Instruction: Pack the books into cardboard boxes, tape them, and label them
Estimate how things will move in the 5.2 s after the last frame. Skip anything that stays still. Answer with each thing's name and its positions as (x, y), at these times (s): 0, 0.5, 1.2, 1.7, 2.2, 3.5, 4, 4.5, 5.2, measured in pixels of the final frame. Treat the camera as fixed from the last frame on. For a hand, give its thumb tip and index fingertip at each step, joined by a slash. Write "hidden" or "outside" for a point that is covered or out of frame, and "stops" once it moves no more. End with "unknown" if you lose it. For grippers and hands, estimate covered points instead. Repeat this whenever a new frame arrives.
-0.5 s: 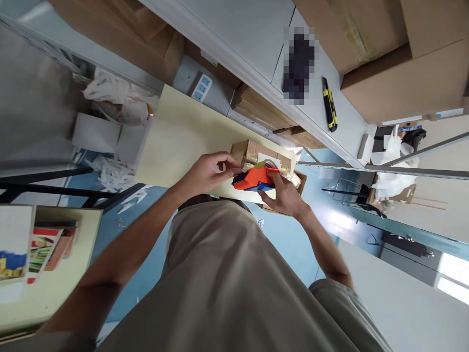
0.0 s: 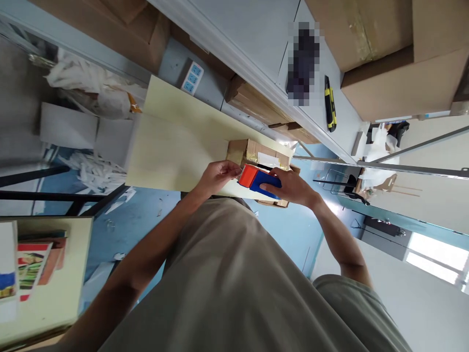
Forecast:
orange and blue tape dispenser: (260, 182) (284, 168) (273, 163) (268, 166) (284, 170) (278, 173) (309, 182) (300, 179) (291, 176)
left hand: (246, 171)/(238, 174) (237, 151)/(229, 157) (239, 157)/(236, 157) (244, 168)/(250, 157) (242, 167)/(247, 156) (243, 157)/(238, 155) (239, 156)/(234, 153) stops
right hand: (258, 185)/(268, 180) (280, 169)/(296, 174) (266, 162)/(282, 165) (261, 165)/(279, 169) (278, 170)/(291, 174) (274, 174)/(277, 169) (305, 184)/(309, 185) (298, 179)/(301, 179) (288, 179)/(290, 178)

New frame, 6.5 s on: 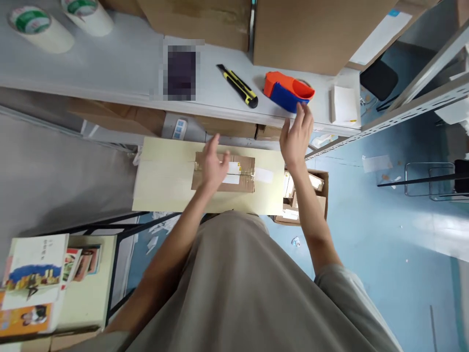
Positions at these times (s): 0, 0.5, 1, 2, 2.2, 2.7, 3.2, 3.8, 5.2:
small brown cardboard box: (226, 173) (222, 170) (220, 173) (212, 173) (213, 178) (209, 176) stops
left hand: (228, 150)/(219, 135) (209, 172)/(203, 174) (200, 171)/(199, 178) (186, 194)/(186, 189) (183, 196)/(186, 191) (212, 179)/(218, 173) (251, 176)/(254, 168) (253, 177)/(249, 173) (257, 168)/(252, 167)
right hand: (280, 125)/(286, 109) (245, 175)/(252, 174) (250, 174)/(250, 185) (234, 196)/(235, 196) (238, 201)/(238, 196) (261, 186)/(260, 183) (271, 179)/(270, 178) (269, 179)/(269, 179) (264, 170)/(261, 175)

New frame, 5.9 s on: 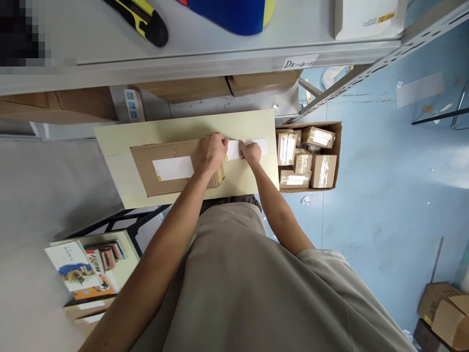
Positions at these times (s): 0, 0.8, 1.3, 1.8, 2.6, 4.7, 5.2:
white label with yellow corner mark: (236, 150) (225, 149) (165, 176) (57, 207) outside (74, 203) (89, 200)
left hand: (228, 140)/(227, 143) (208, 137)/(206, 148) (138, 169)/(147, 177) (36, 212)/(60, 208) outside unknown
right hand: (240, 140)/(241, 151) (239, 141)/(240, 152) (176, 171)/(200, 178) (45, 207)/(112, 202) outside/(38, 206) (70, 201)/(99, 200) (69, 204)/(113, 197)

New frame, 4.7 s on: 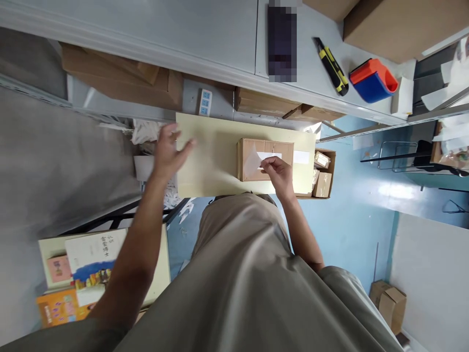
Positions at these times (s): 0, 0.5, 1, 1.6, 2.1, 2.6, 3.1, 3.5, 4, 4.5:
white label with yellow corner mark: (254, 163) (273, 161) (286, 159) (281, 168) (267, 162) (265, 159) stops
right hand: (260, 160)/(261, 166) (278, 160)/(273, 165) (299, 155)/(293, 158) (296, 162)/(291, 167) (278, 156)/(279, 162) (277, 156)/(276, 159) (278, 155)/(276, 159) (269, 164)/(268, 166) (261, 162)/(259, 163) (258, 156)/(255, 157)

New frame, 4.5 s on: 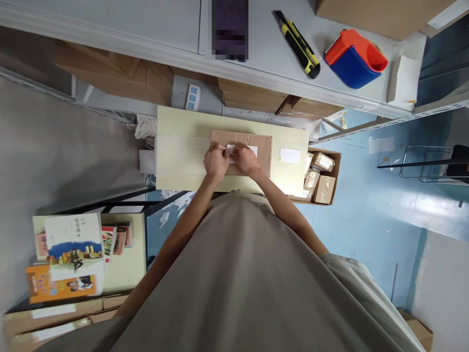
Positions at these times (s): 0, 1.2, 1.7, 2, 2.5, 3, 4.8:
small brown cardboard box: (241, 154) (241, 154) (242, 153) (261, 163) (272, 180) (274, 196) hidden
white label with yellow corner mark: (241, 153) (242, 154) (246, 151) (272, 142) (281, 164) (288, 184) hidden
left hand: (226, 149)/(227, 152) (220, 156)/(219, 152) (220, 175)/(219, 168) (232, 165)/(229, 164) (242, 178)/(236, 179) (247, 193)/(242, 196) unknown
right hand: (233, 152)/(231, 153) (260, 158)/(260, 161) (266, 177)/(263, 171) (288, 162)/(284, 168) (294, 176)/(287, 180) (294, 193)/(287, 188) (374, 188)/(366, 188)

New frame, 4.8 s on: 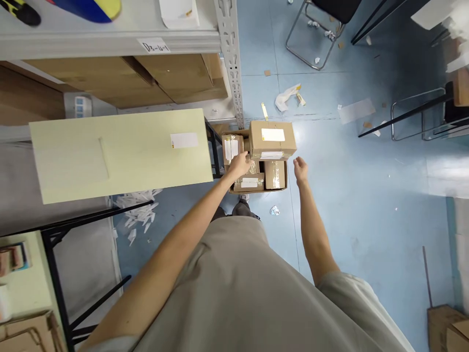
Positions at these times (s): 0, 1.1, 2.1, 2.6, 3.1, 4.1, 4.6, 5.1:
right hand: (294, 156)/(292, 160) (137, 192)/(155, 186) outside outside outside outside outside outside

